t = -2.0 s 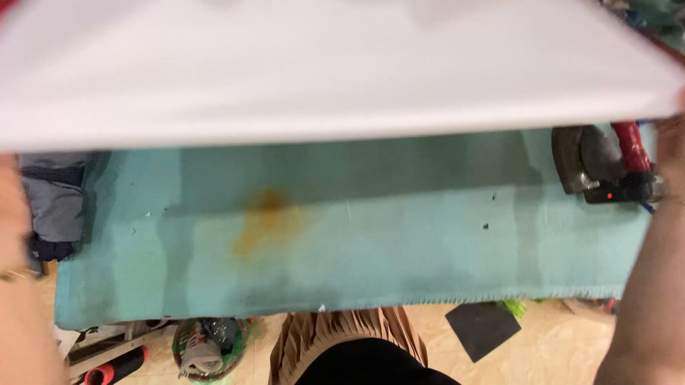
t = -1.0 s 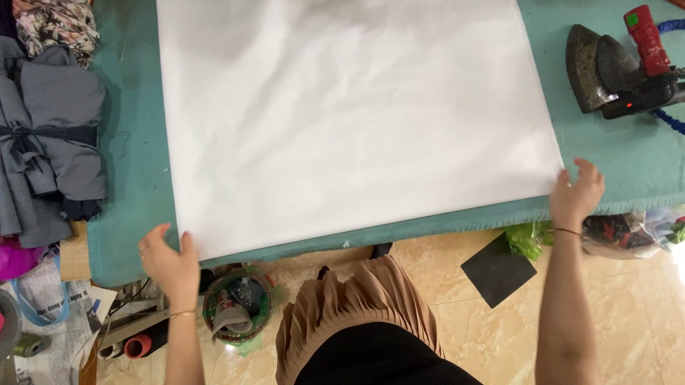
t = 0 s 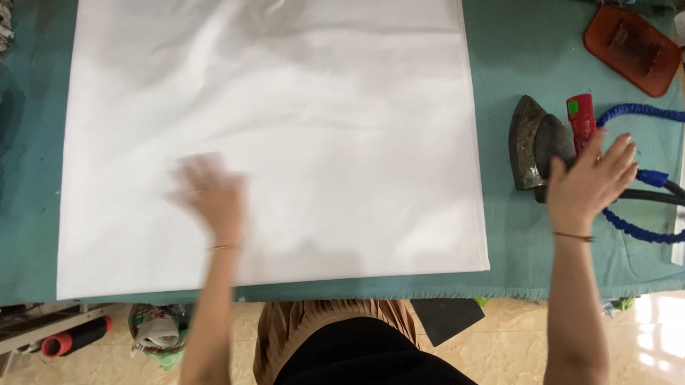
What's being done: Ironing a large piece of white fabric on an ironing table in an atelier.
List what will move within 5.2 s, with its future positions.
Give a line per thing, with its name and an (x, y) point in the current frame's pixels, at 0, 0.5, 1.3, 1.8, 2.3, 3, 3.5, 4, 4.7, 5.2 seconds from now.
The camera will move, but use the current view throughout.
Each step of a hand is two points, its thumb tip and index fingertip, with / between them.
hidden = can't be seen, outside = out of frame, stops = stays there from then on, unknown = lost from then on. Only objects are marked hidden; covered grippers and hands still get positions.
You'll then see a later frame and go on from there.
steam iron with red handle and blue hoses: (554, 148) (559, 162) (277, 211) (187, 132) (131, 210) (126, 236) (146, 123) (157, 233) (98, 186) (128, 152)
left hand: (243, 173)/(199, 151) (294, 177)/(282, 149) (152, 194)/(122, 172) (94, 124)/(80, 97) (42, 152)/(51, 145) (28, 151)/(37, 142) (40, 149)/(45, 142) (47, 151)/(44, 140) (42, 156)/(41, 144) (42, 154)/(41, 145)
right hand: (549, 157)/(594, 136) (559, 141)/(583, 136) (269, 220)/(286, 184) (165, 118)/(211, 112) (113, 228)/(163, 209) (94, 268)/(144, 235) (102, 108)/(154, 95) (131, 252)/(178, 224) (61, 183)/(113, 171) (102, 132)/(151, 127)

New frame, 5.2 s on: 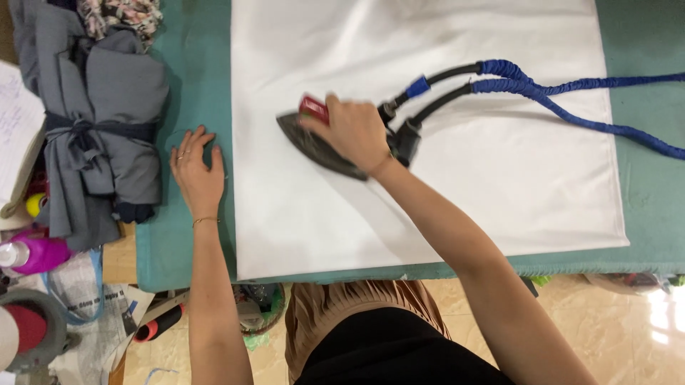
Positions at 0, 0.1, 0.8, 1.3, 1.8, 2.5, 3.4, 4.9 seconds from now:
steam iron with red handle and blue hoses: (342, 139) (357, 169) (418, 108) (440, 191) (503, 123) (608, 143) (611, 121) (566, 220)
left hand: (215, 148)/(213, 140) (215, 149)/(212, 140) (221, 151)/(215, 142) (275, 156)/(245, 136) (447, 236)/(434, 201) (542, 273)/(548, 234) (571, 282)/(581, 250) (529, 289)/(526, 283)
right hand: (299, 122)/(336, 116) (316, 167)/(351, 151) (378, 84)/(412, 79) (403, 192)/(434, 183) (469, 106)/(496, 101) (583, 118)/(607, 115) (580, 99)/(603, 92) (533, 237)/(548, 213)

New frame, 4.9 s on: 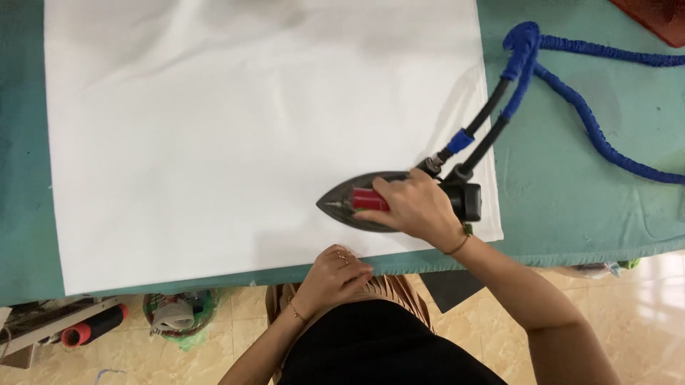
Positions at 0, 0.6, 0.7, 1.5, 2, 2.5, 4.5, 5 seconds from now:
large white fabric: (270, 128) (270, 128) (270, 128) (270, 128) (270, 128) (270, 128) (278, 85) (284, 89)
steam iron with red handle and blue hoses: (396, 201) (450, 120) (441, 124) (299, 96) (351, 202) (451, 137) (603, 119) (603, 119)
left hand: (370, 276)/(367, 270) (360, 216)/(349, 182) (345, 211)/(329, 178) (158, 219)/(127, 209) (245, 187)/(221, 169) (282, 186)/(256, 163) unknown
right hand: (358, 221)/(384, 195) (418, 97)/(451, 93) (404, 103)/(438, 98) (239, 80)/(278, 73) (300, 217)/(333, 197) (422, 106)/(457, 116) (491, 172)/(503, 163) (485, 169)/(499, 161)

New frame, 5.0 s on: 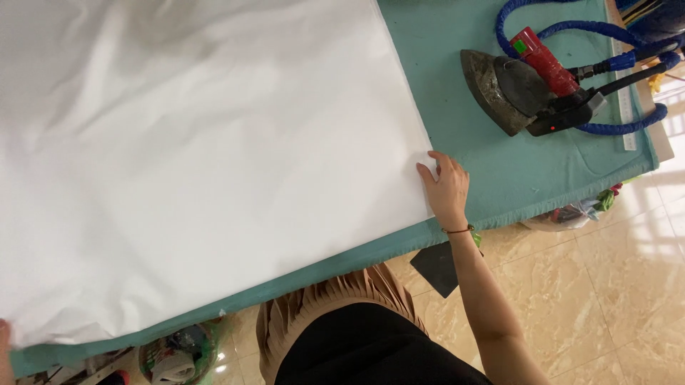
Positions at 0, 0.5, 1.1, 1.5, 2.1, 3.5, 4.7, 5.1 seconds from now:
large white fabric: (198, 148) (194, 143) (191, 138) (195, 145) (190, 156) (221, 241) (232, 228) (252, 217)
right hand: (420, 166)/(431, 155) (405, 139)/(417, 133) (404, 119)/(417, 115) (402, 114)/(408, 116) (387, 138)/(405, 146) (461, 250)/(455, 244) (477, 256)/(455, 238) (435, 266)/(423, 254)

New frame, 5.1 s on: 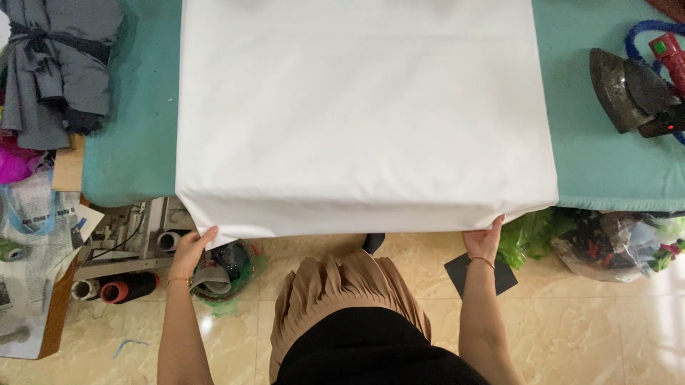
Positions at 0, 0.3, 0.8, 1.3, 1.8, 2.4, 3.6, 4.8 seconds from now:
large white fabric: (362, 115) (358, 127) (360, 117) (331, 109) (345, 108) (359, 140) (347, 101) (347, 101)
steam iron with red handle and blue hoses: (645, 89) (645, 89) (645, 89) (645, 89) (645, 89) (645, 89) (645, 89) (397, 146)
left hand: (218, 231)/(215, 239) (202, 253)/(205, 248) (213, 242)/(218, 239) (203, 238)/(204, 233) (213, 224)/(205, 220) (179, 242)/(179, 245) (227, 145)/(200, 133) (206, 125)/(185, 107)
right hand: (504, 216)/(490, 210) (516, 239)/(512, 229) (520, 248)/(512, 237) (515, 242)/(513, 231) (519, 228)/(518, 224) (588, 227)/(583, 216) (607, 134)/(641, 109) (396, 134)/(395, 120)

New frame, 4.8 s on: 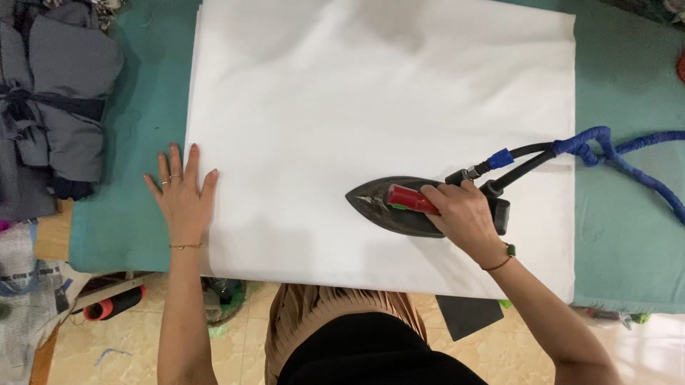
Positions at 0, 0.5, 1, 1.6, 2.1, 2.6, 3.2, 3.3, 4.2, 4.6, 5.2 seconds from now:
steam iron with red handle and blue hoses: (423, 207) (336, 145) (335, 128) (375, 129) (289, 163) (179, 154) (216, 180) (220, 179) (315, 198) (411, 154) (506, 168)
left hand: (217, 171)/(194, 148) (277, 146)/(273, 124) (241, 64)/(229, 35) (181, 137)/(170, 107) (157, 143)/(150, 123) (150, 139)/(150, 125) (148, 138)/(148, 123) (149, 138)/(148, 124) (200, 156)/(173, 133) (345, 227)/(335, 193) (410, 248)/(404, 211)
right hand: (427, 206)/(429, 192) (323, 135)/(357, 137) (318, 123)/(354, 127) (358, 123)/(393, 121) (292, 164)/(325, 154) (182, 160)/(225, 153) (202, 190)/(243, 168) (205, 192)/(250, 177) (288, 189)/(331, 185) (383, 118)/(419, 123) (465, 140)/(499, 138)

